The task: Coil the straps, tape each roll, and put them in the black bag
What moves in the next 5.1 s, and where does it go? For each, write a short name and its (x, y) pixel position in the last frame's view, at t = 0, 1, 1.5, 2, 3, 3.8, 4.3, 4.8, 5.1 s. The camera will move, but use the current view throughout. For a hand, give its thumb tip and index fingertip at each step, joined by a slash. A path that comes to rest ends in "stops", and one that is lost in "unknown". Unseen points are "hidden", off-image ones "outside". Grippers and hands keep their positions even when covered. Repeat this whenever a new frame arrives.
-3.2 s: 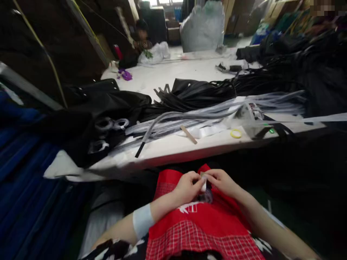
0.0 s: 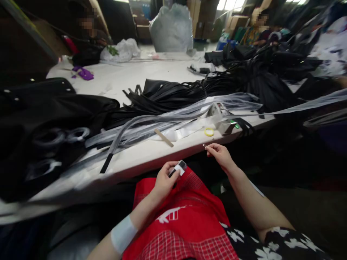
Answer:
black strap in clear sleeve: (178, 170) (174, 167) (153, 157) (76, 136) stops
black strap in clear sleeve: (163, 119) (163, 119) (163, 119) (163, 119) (153, 118) (168, 154) (185, 130) (154, 176) (185, 165)
left hand: (182, 171)/(178, 166) (168, 167)/(168, 167) (149, 166)/(148, 159) (115, 128)/(114, 124) (114, 132)/(117, 135) (150, 197)/(156, 201) (147, 174)/(152, 178) (80, 135)/(112, 121) (120, 149)/(136, 147)
right hand: (206, 148)/(206, 151) (171, 177)/(171, 179) unknown

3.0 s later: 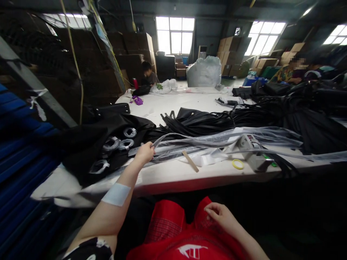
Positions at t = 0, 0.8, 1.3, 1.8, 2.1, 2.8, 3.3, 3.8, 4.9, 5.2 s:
black strap in clear sleeve: (190, 142) (197, 178) (217, 157) (187, 197) (213, 195) (193, 188) (194, 203) (195, 210) (196, 203) (216, 212)
left hand: (154, 147)/(155, 149) (181, 219)/(183, 227) (176, 194)/(178, 199) (150, 148)/(167, 141) (167, 163)/(176, 164) (188, 188)/(190, 198) (186, 192)/(178, 213) (188, 199)/(189, 200) (192, 173)/(195, 176) (212, 205)/(217, 232)
right hand: (204, 209)/(205, 215) (214, 150)/(206, 150) (246, 126)/(240, 124) (256, 225)/(261, 224) (249, 199)/(255, 201) (205, 195)/(198, 193) (203, 204)/(199, 207) (204, 206)/(200, 210) (206, 225)/(206, 240) (219, 201)/(211, 189)

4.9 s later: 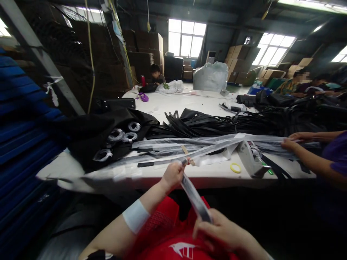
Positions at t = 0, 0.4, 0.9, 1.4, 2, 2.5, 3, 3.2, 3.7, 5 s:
black strap in clear sleeve: (194, 196) (212, 207) (215, 189) (190, 182) (189, 176) (201, 187) (193, 178) (195, 196) (194, 197) (185, 225)
brown and white paper strip: (188, 155) (188, 155) (188, 155) (188, 155) (188, 155) (188, 155) (188, 155) (188, 155) (188, 155) (197, 174)
left hand: (192, 168)/(195, 172) (209, 198)/(211, 224) (205, 196)/(202, 195) (195, 175)/(197, 174) (191, 169)/(195, 167) (196, 172)/(202, 200) (200, 195)/(194, 191) (201, 202)/(192, 208) (189, 175)/(196, 201) (186, 202)/(189, 208)
right hand: (201, 217)/(200, 232) (216, 197)/(209, 186) (226, 191)/(222, 200) unknown

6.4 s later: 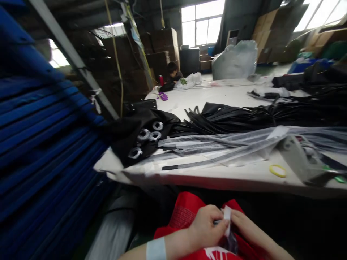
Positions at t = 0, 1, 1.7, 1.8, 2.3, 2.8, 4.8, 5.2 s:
black strap in clear sleeve: (228, 235) (224, 231) (216, 221) (220, 216) (225, 211) (229, 208) (158, 127) (155, 127)
brown and white paper strip: (227, 219) (226, 218) (230, 209) (237, 205) (242, 207) (247, 209) (158, 125) hidden
left hand: (225, 222)/(225, 232) (226, 219)/(221, 213) (232, 209)/(231, 211) (236, 201)/(233, 206) unknown
right hand: (221, 209)/(221, 218) (227, 219)/(224, 216) (241, 231)/(226, 210) (245, 233)/(231, 209) (325, 158)/(323, 163) (335, 183)/(338, 191) (231, 202)/(227, 204) (232, 205)/(230, 211)

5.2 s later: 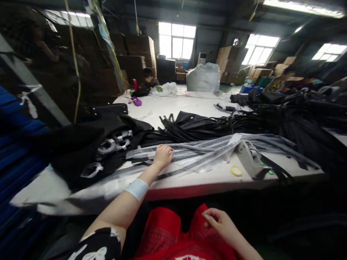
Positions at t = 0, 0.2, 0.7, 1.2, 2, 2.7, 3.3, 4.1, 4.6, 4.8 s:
black strap in clear sleeve: (203, 160) (206, 158) (235, 203) (267, 224) (201, 245) (204, 235) (198, 211) (223, 221) (221, 203) (233, 213)
left hand: (175, 154)/(175, 154) (191, 169)/(188, 166) outside (188, 246)/(184, 249) (196, 249)/(186, 254) (199, 225)/(188, 241) (189, 169)/(191, 165) (217, 218)/(220, 243) unknown
right hand: (203, 214)/(202, 221) (208, 214)/(207, 218) (241, 171)/(226, 176) (275, 234)/(277, 244) (211, 244)/(212, 255) (215, 231)/(211, 238) (204, 246)/outside (220, 233)/(213, 202) (230, 221)/(223, 225) (239, 223)/(232, 194)

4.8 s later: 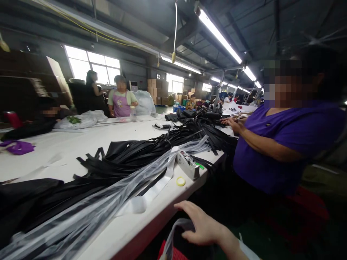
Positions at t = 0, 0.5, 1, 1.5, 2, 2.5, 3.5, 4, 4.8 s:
black strap in clear sleeve: (172, 235) (155, 246) (159, 248) (166, 249) (145, 256) (143, 249) outside outside outside
right hand: (182, 239)/(173, 212) outside outside (176, 248)/(175, 252) (165, 246)/(168, 253) outside outside outside outside

